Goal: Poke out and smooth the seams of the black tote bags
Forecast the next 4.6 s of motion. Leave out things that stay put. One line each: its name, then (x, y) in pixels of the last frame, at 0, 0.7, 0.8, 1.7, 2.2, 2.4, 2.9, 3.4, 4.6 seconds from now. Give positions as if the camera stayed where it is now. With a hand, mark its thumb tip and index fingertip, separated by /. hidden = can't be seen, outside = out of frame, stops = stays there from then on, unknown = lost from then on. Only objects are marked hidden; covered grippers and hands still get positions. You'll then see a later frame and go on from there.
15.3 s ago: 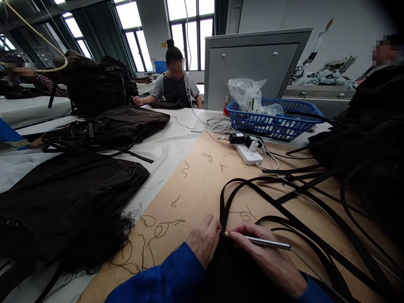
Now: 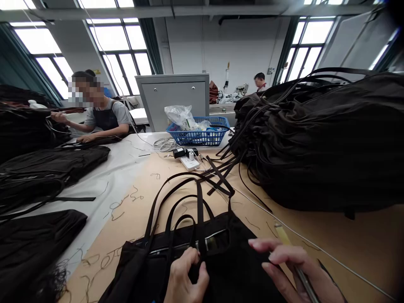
black tote bag with plaid lining: (193, 268) (182, 278) (184, 280) (176, 283) (176, 283) (176, 283) (178, 284) (175, 285) (175, 295)
metal pen tool with cream tip: (298, 271) (261, 275) (270, 287) (251, 281) (287, 262) (265, 281) (265, 281) (261, 279) (261, 286)
left hand: (202, 260)/(198, 273) (208, 272)/(229, 261) (217, 275)/(233, 272) (223, 273)/(231, 274) (222, 270)/(230, 268) (224, 270)/(230, 265) (227, 282)/(228, 285) (228, 283)/outside (232, 279)/(238, 284)
right hand: (263, 262)/(267, 262) (239, 265)/(247, 270) (245, 275)/(254, 283) (237, 276)/(243, 285) (258, 241)/(267, 248) (247, 273)/(254, 283) (248, 276)/(256, 289) (242, 271)/(249, 282) (245, 270)/(251, 278)

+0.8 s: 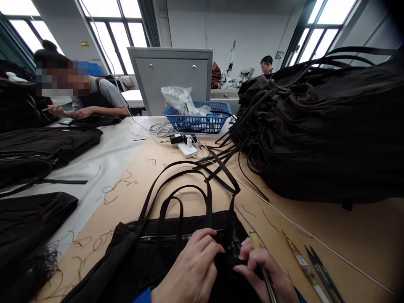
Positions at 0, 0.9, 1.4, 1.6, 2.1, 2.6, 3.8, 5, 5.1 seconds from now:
black tote bag with plaid lining: (177, 265) (169, 268) (169, 268) (169, 268) (170, 269) (168, 270) (168, 278) stops
metal pen tool with cream tip: (265, 274) (246, 269) (286, 252) (261, 268) (260, 268) (256, 267) (256, 272) (266, 266) (265, 266)
left hand: (212, 261)/(228, 258) (218, 259)/(226, 260) (217, 256)/(225, 254) (218, 256)/(225, 252) (221, 267)/(222, 271) (222, 269)/(223, 290) (226, 264)/(232, 269) (219, 257)/(232, 256) (223, 255)/(231, 257)
right hand: (240, 262)/(249, 269) (232, 263)/(238, 272) (256, 230)/(265, 237) (242, 260)/(249, 270) (243, 263)/(251, 275) (237, 258)/(244, 269) (240, 256)/(246, 264) (245, 258)/(255, 265) (244, 257)/(255, 265)

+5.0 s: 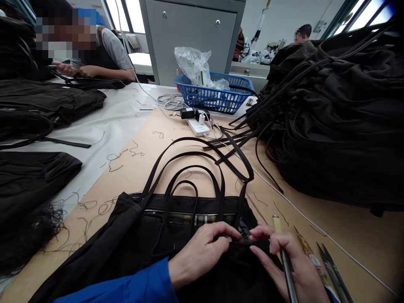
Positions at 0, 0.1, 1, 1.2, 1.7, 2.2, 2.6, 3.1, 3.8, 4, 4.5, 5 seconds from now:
black tote bag with plaid lining: (174, 251) (173, 251) (178, 242) (182, 237) (178, 245) (178, 242) (178, 243) (177, 244) (177, 245) (177, 246) (170, 254) (169, 256)
metal pen tool with cream tip: (285, 259) (285, 260) (317, 273) outside (280, 261) (276, 264) (272, 260) (285, 259) (278, 259) (290, 254) (272, 256) (264, 261)
left hand: (231, 241)/(244, 242) (236, 240)/(243, 243) (223, 224)/(228, 216) (223, 228)/(229, 214) (231, 257)/(237, 252) (233, 253)/(239, 267) (235, 257)/(238, 270) (235, 254)/(241, 268) (233, 252)/(243, 261) (234, 257)/(246, 258) (240, 263)/(247, 268) (237, 264)/(244, 271)
right hand: (259, 247)/(272, 257) (259, 246)/(272, 257) (291, 251)/(302, 265) (337, 272)/(351, 289) (260, 250)/(268, 264) (257, 255)/(266, 273) (258, 250)/(263, 270) (269, 242)/(272, 261) (264, 253)/(267, 268) (264, 250)/(282, 263) (250, 248)/(260, 262) (246, 253)/(254, 267)

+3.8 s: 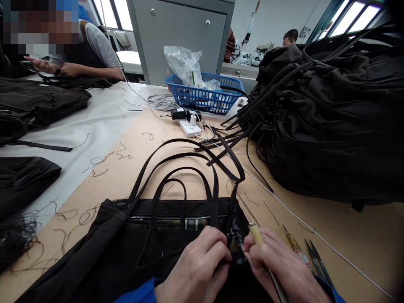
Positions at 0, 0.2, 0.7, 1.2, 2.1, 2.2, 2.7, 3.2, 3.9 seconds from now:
black tote bag with plaid lining: (164, 255) (164, 256) (157, 264) (156, 266) (165, 262) (164, 262) (170, 257) (172, 259) (173, 267)
metal pen tool with cream tip: (266, 263) (278, 257) (261, 260) (254, 265) (278, 277) (278, 273) (280, 264) (348, 299) (338, 299)
black thread snips: (319, 263) (319, 263) (319, 263) (319, 263) (319, 263) (319, 263) (319, 263) (322, 265) (302, 276)
left hand: (223, 258)/(233, 267) (224, 263)/(235, 263) (230, 269)/(237, 274) (227, 269)/(234, 277) (226, 256)/(235, 247) (228, 259)/(234, 246) (234, 255)/(231, 240) (229, 247)/(237, 248) (236, 261)/(246, 271)
right hand: (253, 258)/(256, 273) (253, 254)/(270, 267) (239, 253)/(249, 267) (235, 258)/(243, 272) (255, 265)/(267, 280) (251, 259)/(264, 272) (251, 248)/(265, 256) (329, 273)/(329, 276) (302, 281)/(318, 293)

